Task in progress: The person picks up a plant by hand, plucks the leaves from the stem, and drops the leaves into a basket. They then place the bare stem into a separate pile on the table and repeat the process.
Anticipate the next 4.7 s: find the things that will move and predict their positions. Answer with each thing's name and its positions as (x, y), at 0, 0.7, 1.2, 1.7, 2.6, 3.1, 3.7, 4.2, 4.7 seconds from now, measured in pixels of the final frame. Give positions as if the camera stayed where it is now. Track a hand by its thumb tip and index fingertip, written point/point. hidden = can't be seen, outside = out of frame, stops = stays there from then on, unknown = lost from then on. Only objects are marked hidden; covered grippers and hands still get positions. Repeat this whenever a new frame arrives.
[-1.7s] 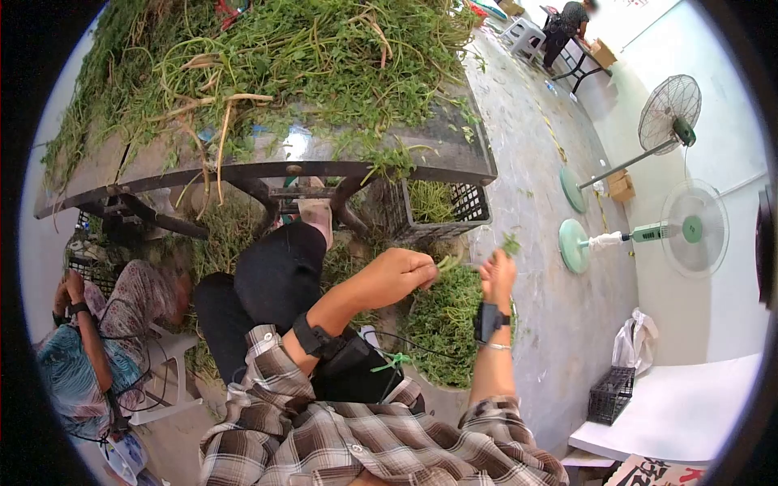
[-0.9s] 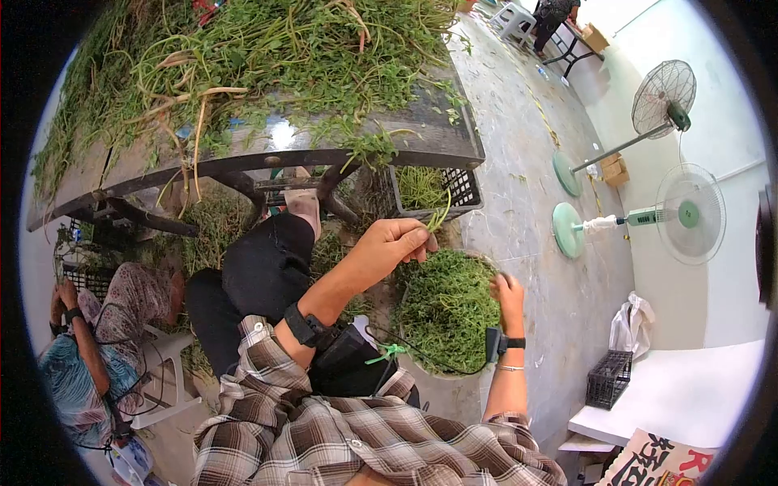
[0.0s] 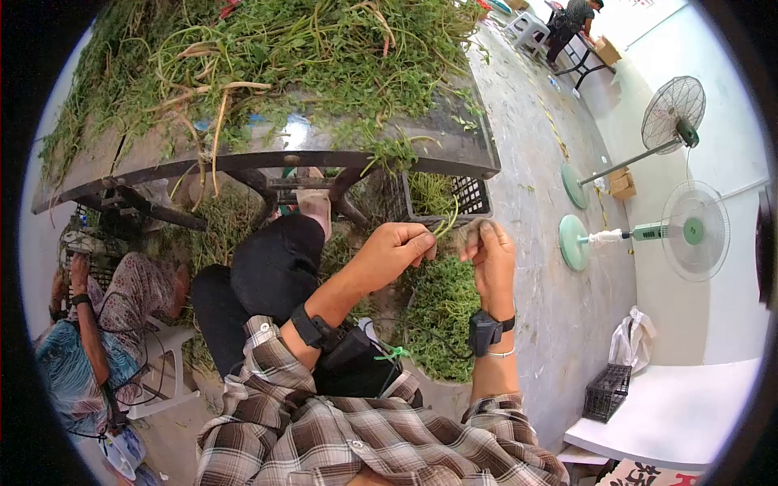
thin curved green stem: (449, 222) (455, 232) (451, 221) (420, 256) hidden hidden hidden hidden hidden
short leafy sprig: (393, 152) (393, 152) (393, 152) (393, 152) (393, 152) (416, 181) (422, 227) (419, 248) (433, 283)
left hand: (433, 240)/(427, 260) (439, 251)/(432, 268) (440, 248)/(442, 246) (419, 230)/(421, 219) (395, 205)/(404, 205) (388, 199)/(398, 197) (408, 210)/(413, 209) (403, 211)/(404, 221) (373, 175)/(382, 183)
right hand: (482, 224)/(470, 224) (499, 224)/(497, 225) (424, 258)/(424, 234) (419, 273)/(413, 285) (396, 177)/(400, 130) (419, 186)/(411, 175) (421, 234)/(413, 224) (419, 259)/(411, 252) (433, 297)/(426, 288)

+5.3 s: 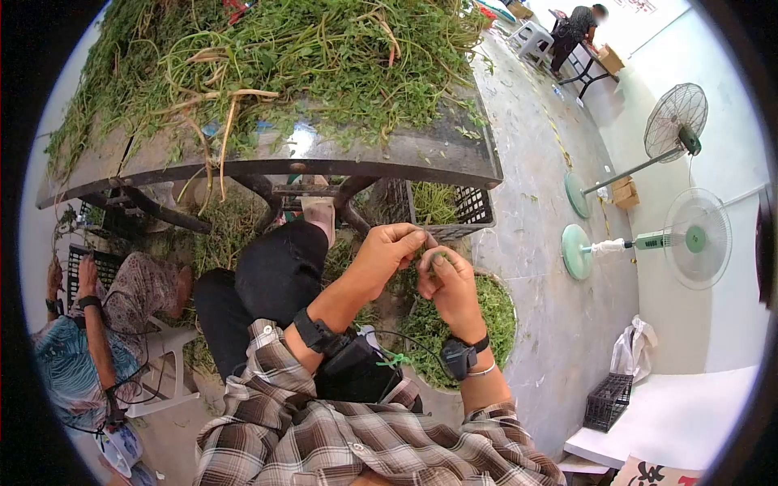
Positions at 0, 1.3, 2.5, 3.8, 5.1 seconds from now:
short leafy sprig: (432, 255) (436, 252) (449, 255) (435, 232) (425, 230)
left hand: (424, 234)/(432, 244) (436, 248)/(431, 267) (438, 261)/(426, 279) (424, 232)/(424, 250) (423, 230)/(421, 250)
right hand: (435, 257)/(425, 266) (445, 251)/(433, 246) (468, 249)/(461, 250) (452, 225)/(441, 224) (435, 219)/(426, 218)

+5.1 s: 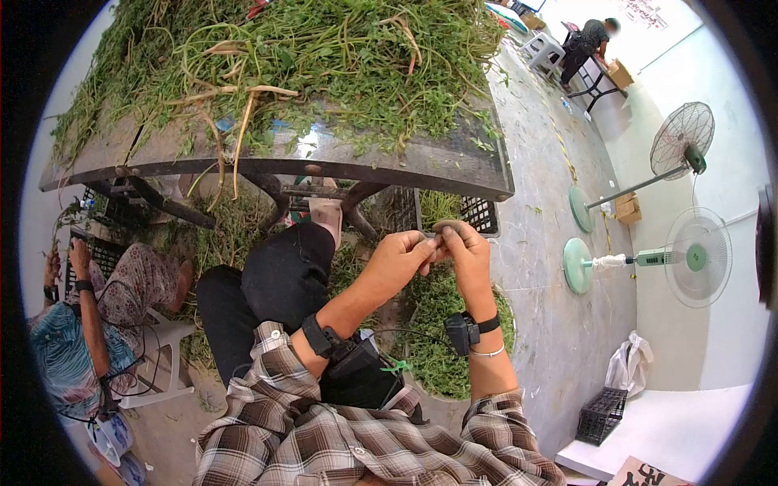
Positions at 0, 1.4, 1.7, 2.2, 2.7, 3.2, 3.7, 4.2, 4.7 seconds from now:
left hand: (436, 240)/(433, 259) (436, 243)/(436, 264) (435, 244)/(433, 263) (438, 246)/(435, 265) (430, 234)/(430, 251) (395, 207)/(403, 230) (356, 197)/(369, 212) (354, 198)/(369, 214) (367, 201)/(379, 217)
right hand: (447, 229)/(438, 228) (437, 240)/(427, 240) (430, 245)/(420, 246) (428, 248)/(418, 253) (460, 217)/(448, 216) (455, 159)/(442, 160) (334, 106)/(317, 99) (296, 95)/(295, 102) (396, 40)/(420, 17)

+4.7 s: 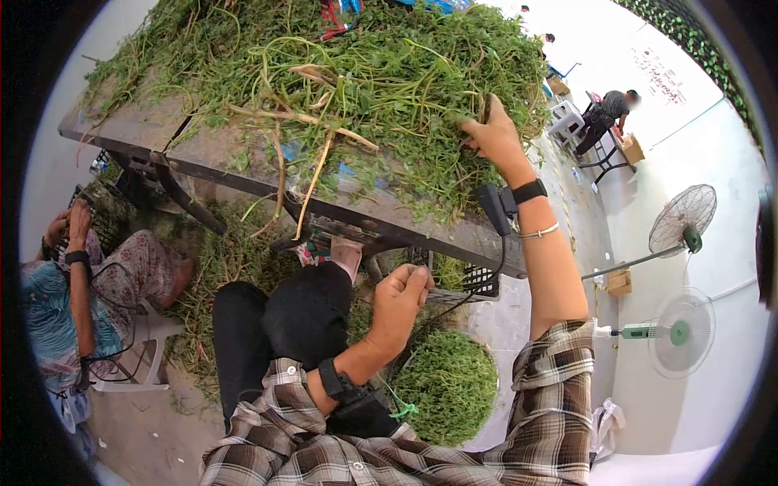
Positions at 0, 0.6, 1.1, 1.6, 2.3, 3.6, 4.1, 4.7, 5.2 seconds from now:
pinkish-brown stem: (483, 109) (472, 177) (498, 172) (556, 197) (483, 278) (466, 306) (455, 317) hidden hidden
left hand: (422, 268)/(429, 283) (429, 273)/(435, 291) (431, 273)/(436, 288) (434, 274)/(438, 291) (449, 279)/(453, 284) (450, 292)/(452, 297) stops
right hand: (467, 114)/(490, 95) (475, 192)/(475, 178) (496, 188)/(490, 174) (576, 197)/(567, 186) (493, 273)/(483, 272) (489, 303)/(479, 304) (471, 312)/(466, 317) (413, 321)/(408, 315) (515, 193)/(521, 174)

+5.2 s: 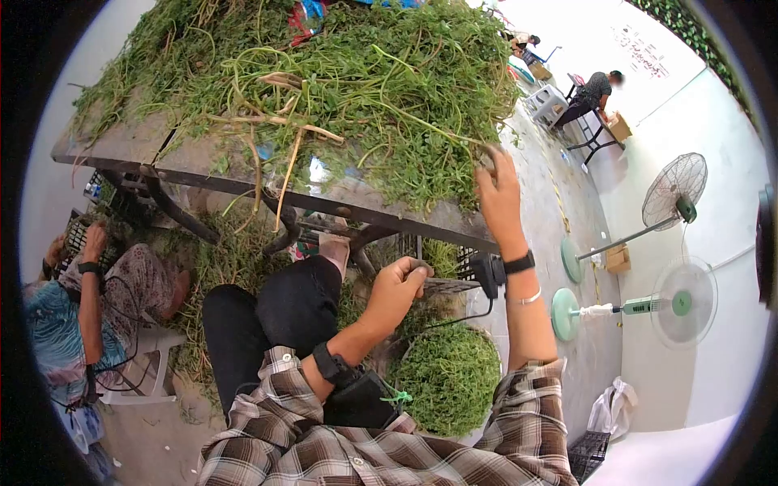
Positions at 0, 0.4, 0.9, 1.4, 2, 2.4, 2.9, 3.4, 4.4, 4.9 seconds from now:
leafy green shoot: (468, 152) (457, 154) (467, 178) (479, 203) (455, 228) (437, 244) (444, 247) (438, 259) (448, 270) hidden
left hand: (425, 267)/(430, 272) (429, 271)/(435, 275) (429, 272)/(435, 277) (430, 272)/(436, 276) (429, 271)/(434, 276) (432, 274)/(437, 279) (428, 269)/(434, 267) (430, 273)/(432, 275) (441, 294)/(437, 300) (451, 299)/(453, 305)
right hand: (483, 168)/(488, 149) (460, 152)/(464, 139) (480, 193)/(480, 181) (502, 219)/(498, 209) (474, 247)/(471, 236) (453, 255)/(449, 247) (454, 264)/(448, 258) (437, 285)/(429, 284) (444, 270)/(443, 274) (497, 339)/(502, 337)

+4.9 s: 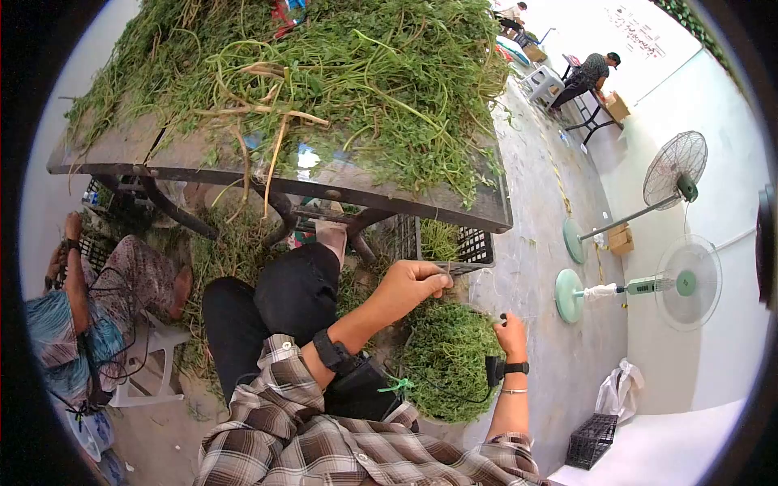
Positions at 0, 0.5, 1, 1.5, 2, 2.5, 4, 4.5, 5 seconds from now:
long branching green stalk: (401, 107) (401, 107) (401, 107) (401, 107) (392, 99) (423, 68) (385, 118) (384, 130) (344, 99)
left hand: (445, 278)/(449, 285) (442, 293)/(436, 276) (434, 280)/(429, 268) (436, 275)/(434, 267) (424, 259)/(423, 249) (424, 260)/(425, 250) (406, 166)/(419, 169) (406, 170)/(421, 181) (361, 161)/(380, 165)
right hand: (498, 321)/(503, 319) (445, 284)/(438, 285) (465, 263)/(461, 261) (481, 233)/(472, 233) (424, 115)/(421, 100) (471, 110)/(462, 114) (470, 174)/(463, 160) (405, 115)/(392, 106) (437, 47)/(425, 24)

